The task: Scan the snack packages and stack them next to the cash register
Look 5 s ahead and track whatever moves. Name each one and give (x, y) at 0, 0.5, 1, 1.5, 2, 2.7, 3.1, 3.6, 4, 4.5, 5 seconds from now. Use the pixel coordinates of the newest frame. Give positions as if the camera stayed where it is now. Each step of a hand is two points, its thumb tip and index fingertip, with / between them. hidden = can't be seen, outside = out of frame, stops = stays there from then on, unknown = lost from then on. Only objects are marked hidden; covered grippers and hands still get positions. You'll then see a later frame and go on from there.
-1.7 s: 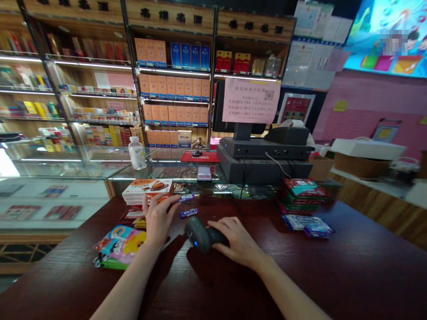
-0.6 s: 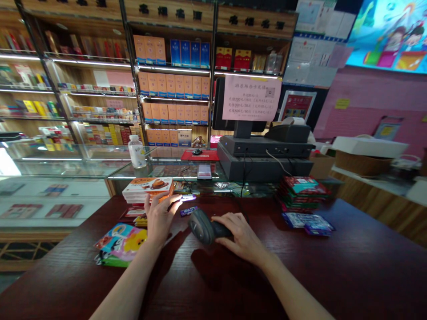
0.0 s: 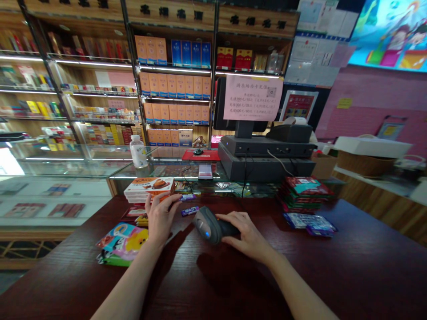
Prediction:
black handheld barcode scanner: (214, 228) (214, 227) (209, 238) (205, 243) stops
small purple candy stick pack: (187, 196) (186, 197) (186, 198) (190, 197) (211, 206) (228, 205) (247, 205) (277, 211) (309, 225) (329, 237) (325, 235)
left hand: (179, 201)/(181, 196) (178, 200)/(180, 196) (178, 200)/(180, 195) (182, 198)/(181, 195) (201, 205)/(201, 202) (217, 204)/(218, 199) (236, 208)/(240, 202) (265, 213)/(268, 208) (298, 230)/(300, 224) (321, 241)/(320, 235) (317, 240)/(314, 235)
right hand: (223, 238)/(217, 217) (223, 239)/(217, 220) (219, 249)/(212, 226) (214, 254)/(209, 227) (227, 215)/(224, 205) (240, 209)/(237, 207) (260, 207)/(256, 204) (288, 216)/(283, 207) (321, 229)/(314, 221) (342, 242)/(336, 235) (338, 241)/(335, 237)

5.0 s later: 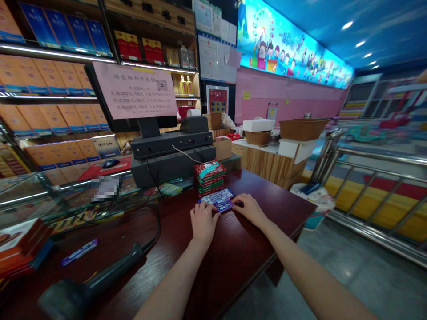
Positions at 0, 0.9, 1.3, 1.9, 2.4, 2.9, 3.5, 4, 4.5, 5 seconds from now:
black handheld barcode scanner: (88, 290) (88, 290) (88, 290) (88, 290) (88, 290) (88, 290) (88, 290) (88, 290) (88, 290) (81, 295)
small purple candy stick pack: (79, 252) (79, 252) (79, 252) (79, 252) (79, 252) (79, 252) (79, 249) (89, 242) (76, 244) (65, 247)
left hand: (218, 214)/(216, 211) (190, 218)/(189, 214) (147, 221)/(147, 217) (76, 240)/(78, 237) (60, 266)/(64, 256) (60, 270)/(60, 263) (56, 265)/(58, 257) (64, 257)/(73, 247) (47, 261)/(58, 253) (35, 263)/(46, 254)
right hand: (234, 206)/(232, 204) (216, 207)/(213, 205) (181, 214)/(178, 212) (135, 228)/(132, 229) (113, 237)/(110, 238) (97, 243)/(93, 241) (95, 243)/(90, 241) (105, 235)/(100, 236) (102, 247)/(92, 240) (104, 292)/(86, 269)

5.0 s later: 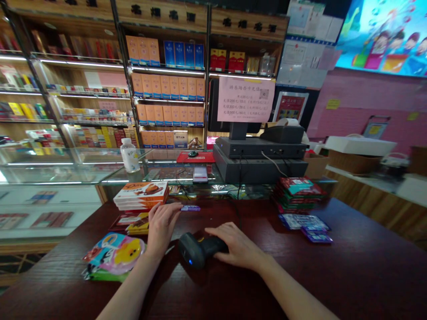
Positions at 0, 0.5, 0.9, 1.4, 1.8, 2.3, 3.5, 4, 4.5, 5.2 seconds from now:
black handheld barcode scanner: (199, 249) (207, 240) (213, 232) (213, 234) (213, 234) (220, 230) (203, 249) stops
small purple candy stick pack: (190, 208) (189, 207) (190, 207) (190, 208) (190, 207) (187, 205) (194, 205) (202, 208) (211, 213) (239, 211)
left hand: (179, 211)/(182, 208) (178, 211)/(181, 207) (178, 211)/(182, 207) (178, 211)/(181, 208) (178, 211)/(182, 207) (177, 210)/(179, 206) (183, 209)/(182, 205) (192, 211)/(190, 208) (201, 214)/(199, 210) (223, 214)/(226, 207)
right hand: (215, 257)/(204, 232) (216, 253)/(210, 227) (221, 245)/(215, 222) (220, 246)/(215, 226) (220, 247)/(214, 224) (227, 245)/(221, 223) (211, 255)/(207, 228) (217, 222)/(211, 204) (223, 216)/(218, 209) (248, 214)/(245, 210)

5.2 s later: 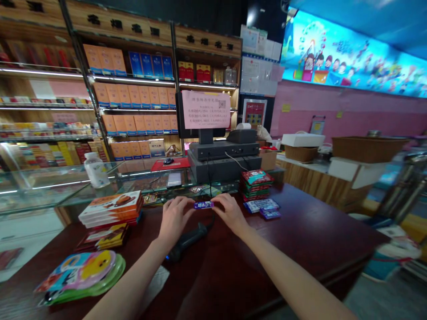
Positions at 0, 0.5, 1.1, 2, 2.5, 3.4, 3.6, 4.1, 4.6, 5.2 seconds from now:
small purple candy stick pack: (204, 204) (231, 205) (264, 209) (271, 212) stops
left hand: (192, 210)/(195, 204) (221, 209)/(222, 204) (256, 213)/(256, 208) (265, 216)/(263, 211) (265, 219)/(262, 212) (227, 211)/(224, 201) (212, 209)/(210, 199) (169, 210)/(167, 202) (125, 211)/(123, 204) (94, 209)/(85, 205)
right hand: (214, 206)/(211, 203) (240, 206)/(238, 202) (273, 211)/(270, 207) (280, 214)/(275, 208) (280, 214)/(276, 207) (251, 211)/(244, 205) (236, 212)/(229, 204) (200, 214)/(192, 209) (168, 216)/(158, 210) (140, 214)/(134, 202)

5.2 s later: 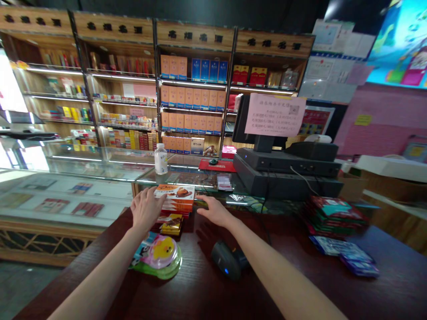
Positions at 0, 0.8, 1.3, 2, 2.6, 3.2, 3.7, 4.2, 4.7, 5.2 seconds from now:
black handheld barcode scanner: (232, 260) (232, 260) (232, 260) (232, 260) (232, 260) (232, 260) (232, 259) (236, 246) (251, 238) (250, 240)
white and orange Dove chocolate box: (173, 192) (182, 191) (216, 198) (228, 207) (225, 210) (203, 205) (209, 208) (210, 207) (212, 210) (212, 210)
left hand: (164, 194)/(156, 187) (158, 189)/(161, 191) (198, 197)/(201, 199) (218, 215)/(211, 204) (213, 214)/(204, 195) (205, 211)/(204, 195) (211, 215)/(209, 199) (209, 214)/(206, 198) (212, 219)/(212, 200) (212, 219)/(211, 198)
right hand: (199, 211)/(193, 197) (197, 206)/(199, 186) (240, 213)/(240, 195) (256, 222)/(254, 203) (252, 226)/(252, 207) (251, 245)/(245, 217) (247, 273)/(232, 241) (249, 260)/(238, 237) (261, 254)/(252, 232) (261, 255)/(251, 234)

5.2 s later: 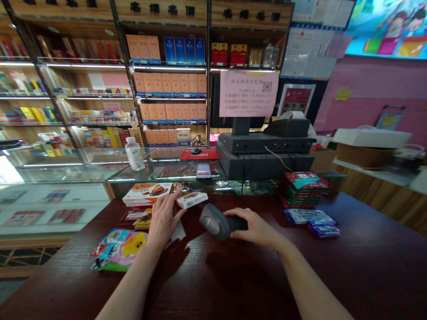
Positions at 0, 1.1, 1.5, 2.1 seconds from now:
black handheld barcode scanner: (222, 223) (209, 244) stops
white and orange Dove chocolate box: (192, 199) (187, 192) (195, 191) (201, 191)
left hand: (184, 208)/(181, 189) (172, 198)/(170, 190) (176, 197)/(171, 191) (180, 199)/(175, 192)
right hand: (230, 236)/(223, 218) (219, 229)/(214, 214) (223, 218)/(222, 199) (223, 215)/(225, 193)

